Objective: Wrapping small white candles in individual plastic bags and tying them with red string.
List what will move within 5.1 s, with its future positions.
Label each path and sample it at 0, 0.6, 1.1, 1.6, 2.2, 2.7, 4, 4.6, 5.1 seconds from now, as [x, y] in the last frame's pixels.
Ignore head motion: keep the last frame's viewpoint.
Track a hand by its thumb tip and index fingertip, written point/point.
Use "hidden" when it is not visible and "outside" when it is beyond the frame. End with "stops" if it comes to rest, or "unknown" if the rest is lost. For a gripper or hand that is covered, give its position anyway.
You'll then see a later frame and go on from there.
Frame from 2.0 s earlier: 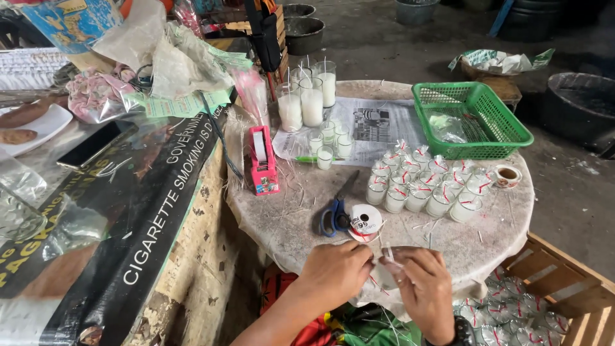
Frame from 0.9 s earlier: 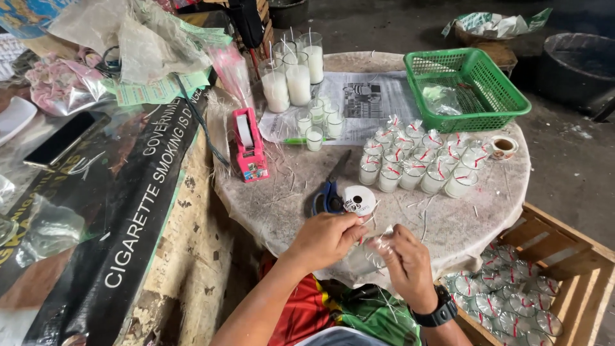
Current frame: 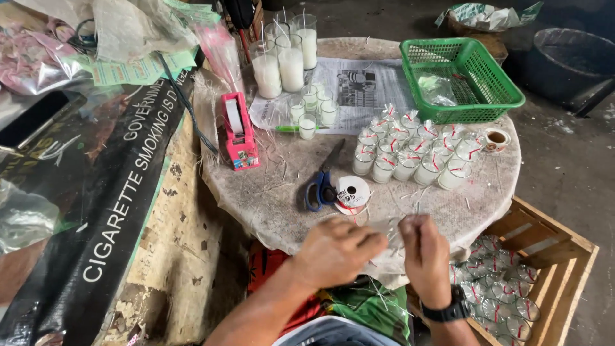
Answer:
small white glass candle in clear plastic bag: [382, 234] [400, 211] [381, 245] [377, 239] [378, 248] [378, 241] [380, 249] [378, 240] [376, 238]
left hand: [371, 241]/[376, 242] [395, 252]/[393, 256] [365, 231]/[370, 248] [380, 258]/[373, 267] [375, 232]/[384, 234] [380, 226]/[377, 223] [382, 233]/[377, 236] [382, 230]/[374, 228] [379, 221]/[364, 220]
right hand: [409, 225]/[405, 229] [436, 212]/[431, 220] [400, 234]/[401, 234] [376, 226]/[384, 227] [385, 236]/[380, 231] [385, 232]/[381, 228] [392, 235]/[386, 230] [388, 243]/[392, 240] [400, 269]/[386, 262]

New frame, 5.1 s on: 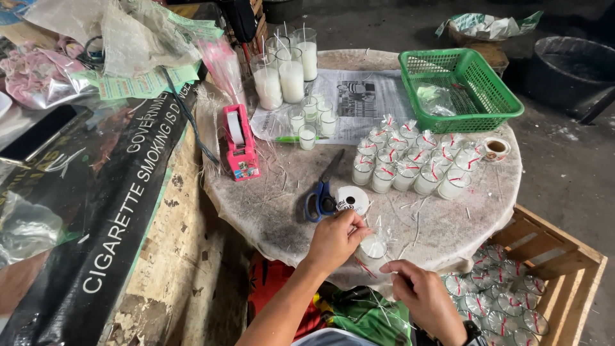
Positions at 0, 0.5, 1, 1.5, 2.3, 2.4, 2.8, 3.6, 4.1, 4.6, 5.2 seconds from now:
blue-handled scissors: [323, 184] [323, 184] [323, 184] [323, 184] [323, 184] [323, 184] [323, 184] [323, 184] [323, 184] [321, 186] [299, 200]
white spool of red ribbon: [352, 202] [352, 202] [352, 202] [352, 202] [352, 202] [352, 202] [352, 202] [352, 202] [352, 202] [336, 212] [313, 231]
left hand: [374, 231]/[360, 230] [349, 217]/[339, 202] [370, 224]/[373, 229] [364, 236]/[361, 237] [377, 234]/[373, 234] [377, 237]/[372, 238] [372, 239]/[367, 247] [366, 232]/[352, 230] [351, 204]/[342, 203] [316, 200]/[312, 190] [295, 221]/[289, 196]
right hand: [396, 279]/[382, 273] [413, 278]/[404, 264] [382, 260]/[373, 257] [384, 244]/[383, 244] [386, 247]/[385, 243] [387, 246]/[386, 244] [386, 249]/[384, 247] [399, 266]/[400, 269] [399, 274]/[400, 276] [398, 246]/[384, 238] [394, 252]/[378, 245]

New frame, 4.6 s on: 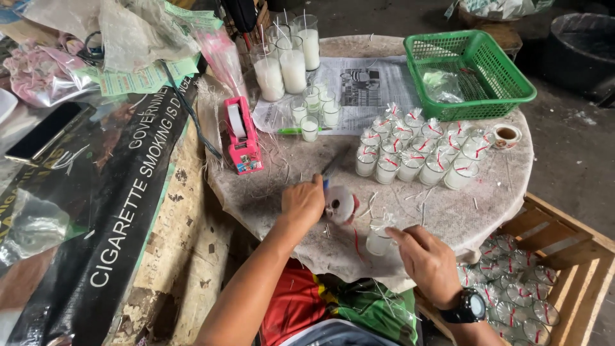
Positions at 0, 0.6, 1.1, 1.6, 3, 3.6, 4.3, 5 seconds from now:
small white glass candle in clear plastic bag: [379, 240] [377, 249] [372, 252] [371, 249] [369, 226] [363, 230] [373, 224] [364, 229]
blue-handled scissors: [325, 179] [302, 193] [295, 237] [345, 244] [327, 287] [369, 260] [370, 253] [282, 194]
white spool of red ribbon: [340, 205] [317, 225] stops
left hand: [320, 192]/[316, 183] [299, 214]/[292, 189] [298, 274]/[296, 270] [360, 264]/[359, 250] [319, 320]/[337, 304] [365, 282]/[375, 288] [372, 282]/[376, 273] [272, 218]/[262, 200]
right hand: [404, 239]/[389, 231] [399, 246]/[383, 238] [386, 245]/[381, 240] [386, 234]/[386, 232] [388, 227]/[387, 222] [398, 228]/[393, 224] [388, 239]/[396, 210] [387, 247]/[390, 244]

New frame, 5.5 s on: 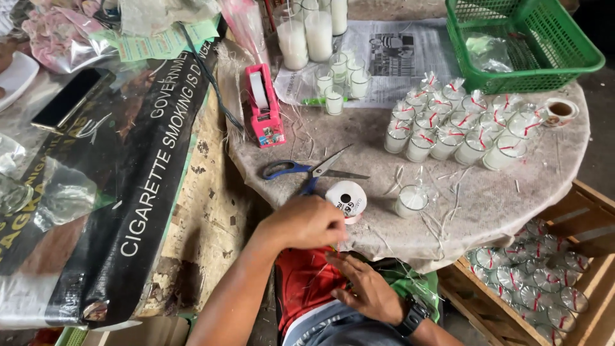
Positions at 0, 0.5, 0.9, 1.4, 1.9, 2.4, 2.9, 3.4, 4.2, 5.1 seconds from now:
white spool of red ribbon: [346, 201] [343, 163] [340, 169] stops
left hand: [342, 235]/[334, 241] [383, 232]/[387, 224] [397, 208]/[390, 213] [379, 180]/[381, 178] [388, 191]/[389, 189] [399, 215]/[404, 208] [404, 214]/[402, 212] [404, 203]/[400, 205] [404, 200]/[400, 200] [399, 196]/[397, 199]
right hand: [330, 288]/[326, 255] [363, 284]/[357, 271] [441, 210]/[434, 199] [403, 222]/[397, 202] [420, 191]/[418, 190] [418, 219]/[418, 215] [414, 207]/[408, 192] [412, 197]/[413, 200] [418, 208]/[420, 207] [410, 206]/[409, 207]

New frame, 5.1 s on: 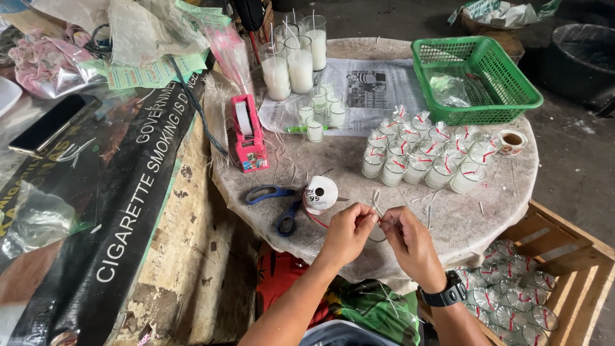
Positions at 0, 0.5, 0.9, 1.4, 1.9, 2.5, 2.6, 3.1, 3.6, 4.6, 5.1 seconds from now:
small white glass candle in clear plastic bag: [377, 231] [377, 231] [377, 231] [368, 226] [363, 223] [363, 216] stops
blue-handled scissors: [296, 194] [296, 194] [296, 194] [296, 194] [296, 194] [292, 198] [291, 198] [293, 190] [294, 171] [347, 281] [359, 257]
left hand: [376, 216]/[374, 219] [371, 228]/[367, 231] [362, 241]/[360, 241] [364, 237]/[352, 237] [367, 247]/[353, 255] [285, 213]/[279, 189] [281, 216]/[273, 193] [277, 194]/[288, 182] [281, 193]/[285, 163] [341, 319]/[349, 298] [356, 288]/[362, 272]
right hand: [386, 225]/[384, 225] [390, 222]/[387, 220] [378, 218]/[374, 210] [377, 221]/[367, 216] [372, 211]/[358, 208] [352, 234]/[375, 196] [353, 231]/[375, 199] [367, 230]/[376, 200] [372, 228]/[377, 197] [384, 219]/[386, 218] [381, 222]/[385, 220]

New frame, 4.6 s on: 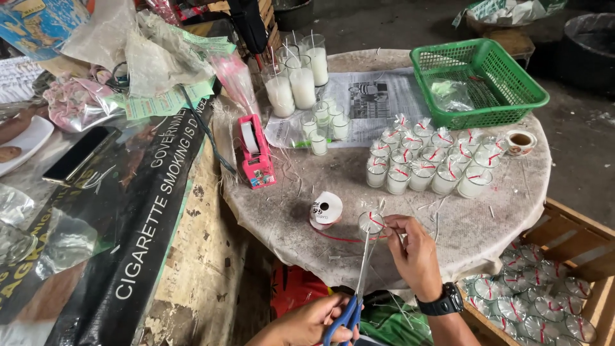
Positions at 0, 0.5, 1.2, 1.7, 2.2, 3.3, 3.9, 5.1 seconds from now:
blue-handled scissors: [358, 295] [370, 270] [345, 256] [311, 253] [339, 233] [341, 229] [338, 229] [283, 210]
left hand: [351, 335]/[360, 313] [366, 302]/[373, 285] [351, 299]/[342, 255] [299, 292]/[295, 253] [326, 266]/[321, 234] [317, 257]/[322, 231] [312, 252]/[320, 227] [296, 238]/[277, 216]
right hand: [390, 231]/[392, 230] [388, 233]/[393, 231] [368, 231]/[383, 205] [374, 220]/[362, 209] [371, 219]/[367, 211] [372, 220]/[378, 234] [376, 218]/[374, 230] [364, 234]/[369, 205]

